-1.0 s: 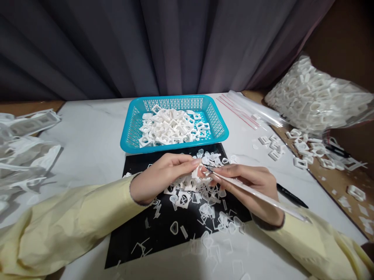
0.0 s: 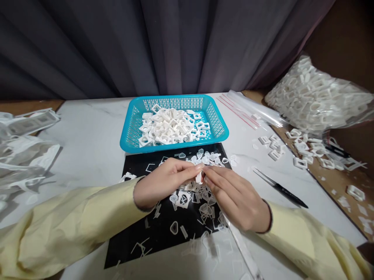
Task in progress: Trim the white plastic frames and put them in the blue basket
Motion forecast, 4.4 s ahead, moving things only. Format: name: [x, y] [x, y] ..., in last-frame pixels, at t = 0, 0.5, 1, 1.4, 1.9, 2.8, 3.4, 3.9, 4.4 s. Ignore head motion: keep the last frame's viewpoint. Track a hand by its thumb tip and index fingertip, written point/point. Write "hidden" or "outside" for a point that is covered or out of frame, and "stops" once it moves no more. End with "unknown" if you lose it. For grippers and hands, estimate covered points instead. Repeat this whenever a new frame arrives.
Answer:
craft knife with white wrapped handle: [235, 233] [257, 181] [263, 193] [252, 216] [253, 211] [256, 204] [254, 201] [253, 214] [252, 216]
small white plastic frame: [200, 175] [202, 179] [203, 168] [202, 178] [201, 179] [203, 181] stops
left hand: [205, 169]/[206, 184] [209, 164]/[210, 191] [205, 171]/[200, 171] [205, 176]/[208, 175] [202, 182]/[210, 177] [205, 177]/[205, 184] [205, 178]/[206, 184] stops
right hand: [213, 190]/[204, 188] [215, 179]/[225, 188] [221, 178]/[221, 182] [215, 192]/[207, 189] [216, 191]/[208, 186] [216, 184]/[214, 188] [214, 185]/[212, 187] [215, 186]/[207, 188] [215, 187]/[208, 185]

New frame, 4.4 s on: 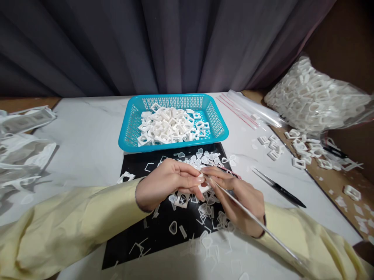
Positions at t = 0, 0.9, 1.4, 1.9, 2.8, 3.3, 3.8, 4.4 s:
craft knife with white wrapped handle: [252, 216] [263, 219] [259, 202] [273, 196] [245, 192] [240, 185] [227, 180] [260, 199]
small white plastic frame: [203, 183] [205, 185] [206, 183] [207, 175] [206, 185] [205, 185] [201, 173] [200, 174]
left hand: [205, 181]/[206, 184] [207, 183]/[209, 184] [205, 180]/[208, 182] [208, 174]/[206, 174] [208, 183]/[203, 183] [206, 183]/[201, 181] [205, 170]/[202, 172] [204, 167]/[202, 168]
right hand: [216, 187]/[208, 185] [220, 193]/[217, 194] [218, 184]/[215, 187] [234, 170]/[227, 159] [210, 177]/[215, 195] [212, 170]/[216, 182] [224, 171]/[223, 176] [229, 183]/[232, 161]

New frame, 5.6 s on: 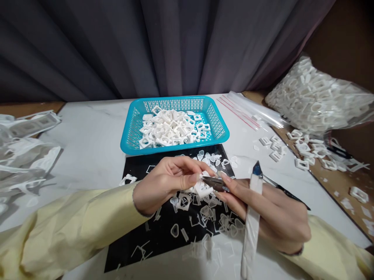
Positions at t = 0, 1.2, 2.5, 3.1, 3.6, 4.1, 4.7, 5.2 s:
craft knife with white wrapped handle: [253, 218] [263, 218] [263, 219] [255, 219] [263, 218] [263, 219] [261, 219] [268, 218]
left hand: [204, 178]/[203, 179] [204, 177]/[206, 180] [203, 176]/[210, 180] [201, 176]/[212, 178] [203, 177]/[208, 182] [204, 179]/[208, 184] [204, 179]/[209, 185] [204, 181]/[204, 185]
right hand: [228, 197]/[224, 179] [233, 195]/[229, 178] [234, 201]/[228, 181] [230, 200]/[224, 180] [234, 199]/[230, 179] [232, 200]/[227, 180] [232, 201]/[226, 181] [236, 197]/[233, 180]

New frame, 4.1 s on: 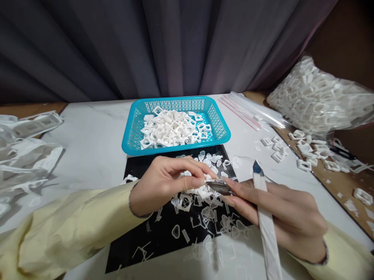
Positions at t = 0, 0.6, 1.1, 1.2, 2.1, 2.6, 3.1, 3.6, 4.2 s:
craft knife with white wrapped handle: [266, 222] [264, 222] [271, 221] [269, 221] [285, 217] [247, 182] [231, 180] [232, 199] [236, 243]
small metal snips: [222, 187] [221, 187] [225, 184] [223, 186] [235, 170] [225, 155] [217, 164] [213, 174] [217, 172]
small white plastic frame: [204, 187] [204, 188] [205, 188] [206, 189] [201, 168] hidden hidden hidden hidden
left hand: [205, 180]/[210, 185] [205, 181]/[210, 186] [205, 182]/[205, 186] [205, 182]/[206, 187] [198, 161]/[197, 166] [145, 136]/[121, 159] [114, 195]/[95, 222] [150, 195]/[155, 191] [183, 188]/[187, 188]
right hand: [234, 202]/[229, 182] [234, 202]/[227, 183] [238, 199]/[235, 181] [236, 201]/[231, 182] [242, 186]/[242, 170] [231, 165]/[229, 156] [218, 173]/[220, 167] [215, 186]/[214, 170] [190, 205]/[190, 207]

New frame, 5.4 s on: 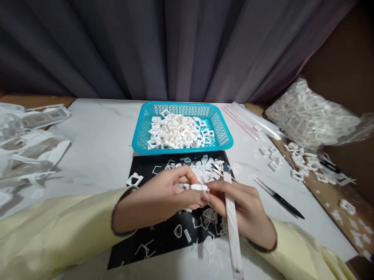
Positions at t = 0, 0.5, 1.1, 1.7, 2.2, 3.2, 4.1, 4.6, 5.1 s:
craft knife with white wrapped handle: [231, 218] [228, 219] [228, 223] [229, 220] [239, 191] [231, 190] [224, 190] [226, 195] [217, 197]
small white plastic frame: hidden hidden hidden hidden hidden [211, 167] [208, 175] [203, 168] [203, 179]
left hand: [208, 195]/[200, 192] [207, 178]/[197, 194] [206, 179]/[201, 197] [208, 185]/[195, 195] [202, 119]/[198, 115] [203, 164]/[208, 168] [210, 173]/[209, 174] [209, 174]/[205, 171] [213, 174]/[203, 181]
right hand: [209, 198]/[205, 192] [206, 203]/[203, 196] [204, 203]/[199, 196] [205, 196]/[198, 190] [223, 173]/[220, 165] [215, 181]/[221, 158] [207, 183]/[210, 162] [215, 177]/[212, 174] [207, 183]/[208, 186]

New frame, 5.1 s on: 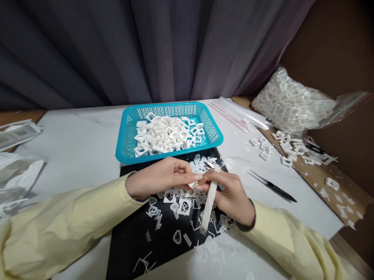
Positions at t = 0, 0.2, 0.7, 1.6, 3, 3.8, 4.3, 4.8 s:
craft knife with white wrapped handle: [210, 199] [219, 194] [217, 194] [214, 194] [203, 201] [222, 209] [212, 205] [211, 203]
small white plastic frame: [194, 183] [192, 177] [204, 170] [198, 178] hidden hidden hidden hidden
small white plastic frame: hidden hidden hidden hidden hidden [189, 182] [192, 191] [195, 194]
left hand: [203, 176]/[194, 185] [201, 168]/[195, 172] [206, 178]/[201, 177] [205, 172]/[203, 182] [161, 123]/[147, 130] [198, 186]/[181, 189] [195, 183]/[181, 195] [200, 186]/[185, 201]
right hand: [199, 186]/[200, 189] [207, 179]/[210, 183] [205, 175]/[203, 171] [205, 182]/[201, 174] [191, 200]/[188, 187] [197, 192]/[192, 178] [194, 197]/[193, 188] [197, 197]/[193, 191]

